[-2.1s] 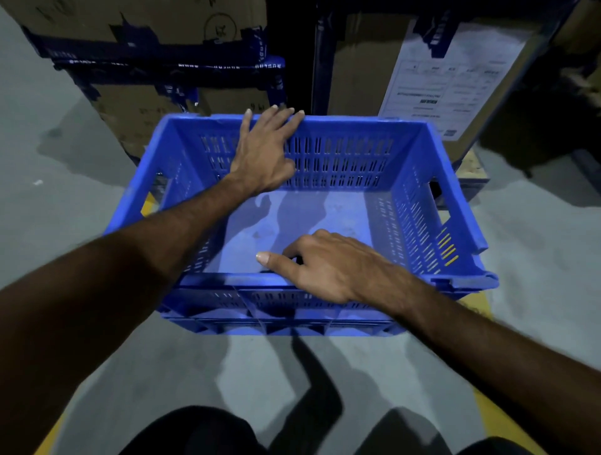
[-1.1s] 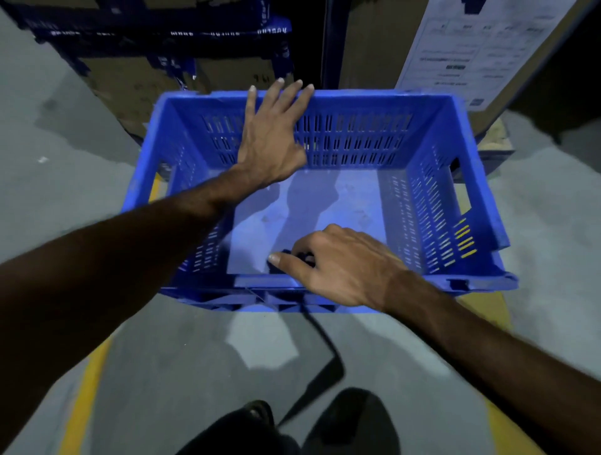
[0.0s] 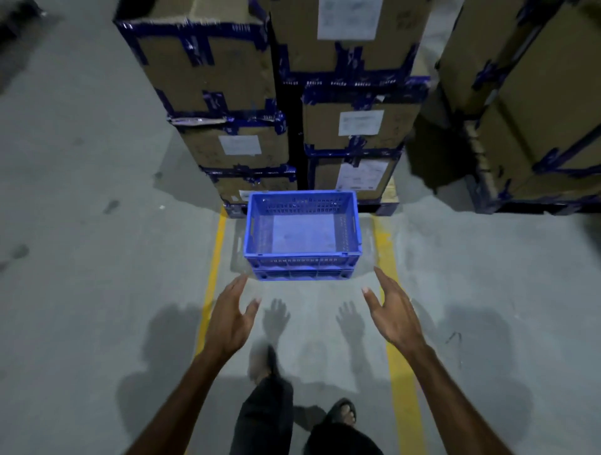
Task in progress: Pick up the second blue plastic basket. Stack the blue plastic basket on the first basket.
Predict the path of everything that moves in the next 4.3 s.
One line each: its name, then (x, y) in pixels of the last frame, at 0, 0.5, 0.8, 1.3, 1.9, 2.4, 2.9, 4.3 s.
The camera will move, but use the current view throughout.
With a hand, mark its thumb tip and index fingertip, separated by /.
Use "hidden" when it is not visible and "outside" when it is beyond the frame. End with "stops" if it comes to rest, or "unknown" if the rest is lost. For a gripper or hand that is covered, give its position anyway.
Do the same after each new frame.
left hand: (260, 299)/(246, 279) (238, 381)/(234, 340) (210, 447)/(217, 391) outside unknown
right hand: (366, 289)/(377, 268) (391, 413)/(424, 380) outside outside unknown

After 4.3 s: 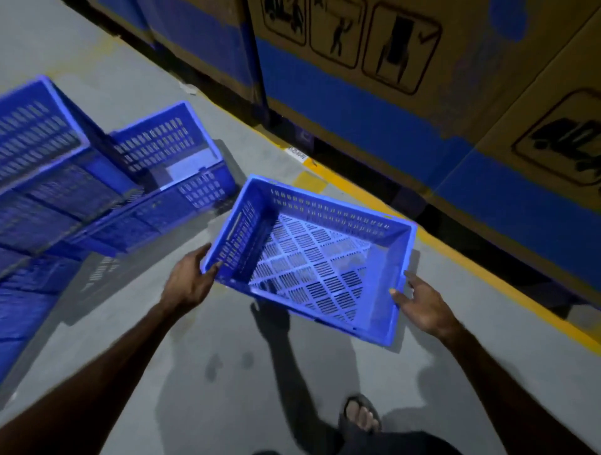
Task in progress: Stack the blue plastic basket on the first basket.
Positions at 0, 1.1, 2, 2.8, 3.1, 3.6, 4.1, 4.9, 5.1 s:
blue plastic basket with lattice bottom: (310, 261) (308, 281) hidden hidden hidden hidden hidden hidden hidden
left hand: (220, 264)/(210, 247) (145, 258)/(142, 269) unknown
right hand: (389, 291)/(397, 277) (439, 268)/(441, 220) unknown

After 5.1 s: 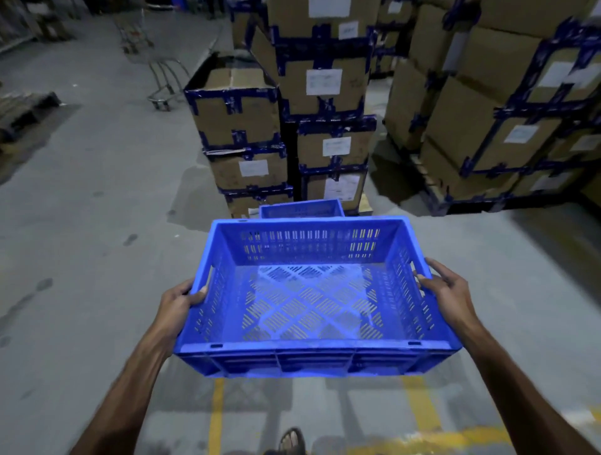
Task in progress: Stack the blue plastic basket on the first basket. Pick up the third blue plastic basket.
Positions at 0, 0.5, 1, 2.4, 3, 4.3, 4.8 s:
blue plastic basket with lattice bottom: (315, 296) (316, 235) (319, 192) (296, 191) (297, 196) stops
left hand: (208, 292)/(214, 283) (232, 228)/(237, 222) (249, 195)/(253, 191) (253, 195)/(254, 192) (256, 203)/(255, 200) (256, 215)/(258, 220) (252, 220)/(255, 224)
right hand: (420, 279)/(422, 259) (399, 223)/(402, 211) (383, 179)/(383, 171) (339, 182)/(340, 178) (340, 193)/(337, 187) (347, 205)/(347, 205) (340, 223)/(339, 221)

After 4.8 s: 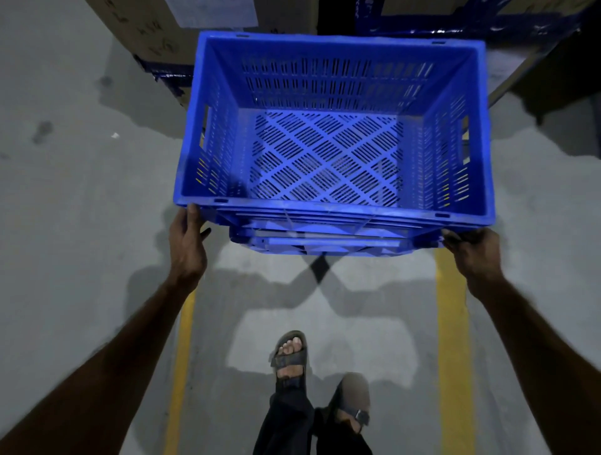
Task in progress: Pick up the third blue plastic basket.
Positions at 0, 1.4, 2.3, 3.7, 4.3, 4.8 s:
blue plastic basket with lattice bottom: (333, 139) (348, 156) stops
left hand: (190, 204)/(207, 203) (223, 270)/(222, 230) (227, 269)/(226, 222) (224, 270)/(226, 227) (186, 253)/(190, 225) (230, 152)/(219, 158)
right hand: (438, 227)/(439, 229) (466, 239)/(462, 236) (466, 234)/(463, 233) (462, 237)/(462, 241) (511, 234)/(500, 229) (479, 159)/(474, 173)

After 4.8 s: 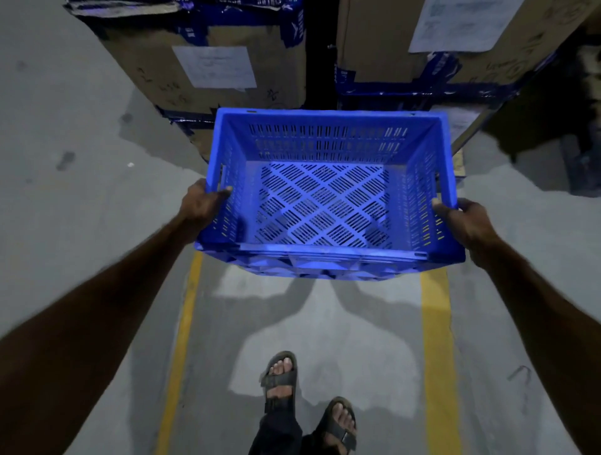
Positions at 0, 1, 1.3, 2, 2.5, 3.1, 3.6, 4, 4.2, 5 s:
blue plastic basket with lattice bottom: (329, 190) (326, 195) (325, 197) (321, 199) (326, 194) (325, 204) (324, 205) (322, 206) (322, 203) (324, 194)
left hand: (228, 187)/(219, 192) (226, 194)/(219, 199) (227, 192)/(219, 195) (227, 193)/(219, 199) (240, 138)/(211, 113) (332, 121)/(304, 129) (333, 118)/(313, 127) (333, 120)/(310, 125) (335, 121)/(315, 119) (269, 293)/(248, 223)
right hand: (430, 198)/(432, 208) (429, 204)/(438, 206) (429, 201)/(438, 208) (432, 197)/(440, 205) (415, 189)/(429, 176) (345, 217)/(358, 233) (344, 223)/(363, 229) (347, 217)/(364, 232) (344, 222)/(366, 237) (432, 307)/(446, 265)

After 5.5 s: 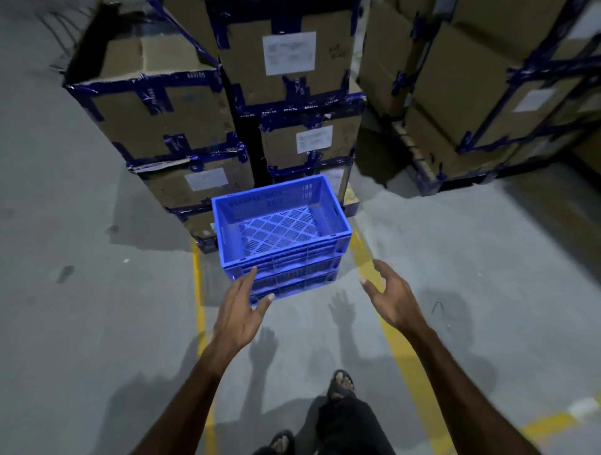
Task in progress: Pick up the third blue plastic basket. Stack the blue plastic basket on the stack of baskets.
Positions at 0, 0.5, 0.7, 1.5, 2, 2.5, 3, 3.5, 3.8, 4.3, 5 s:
left hand: (271, 293)/(252, 265) (267, 354)/(251, 313) (299, 392)/(283, 341) outside unknown
right hand: (362, 279)/(375, 261) (389, 372)/(412, 349) (433, 428)/(458, 401) outside unknown

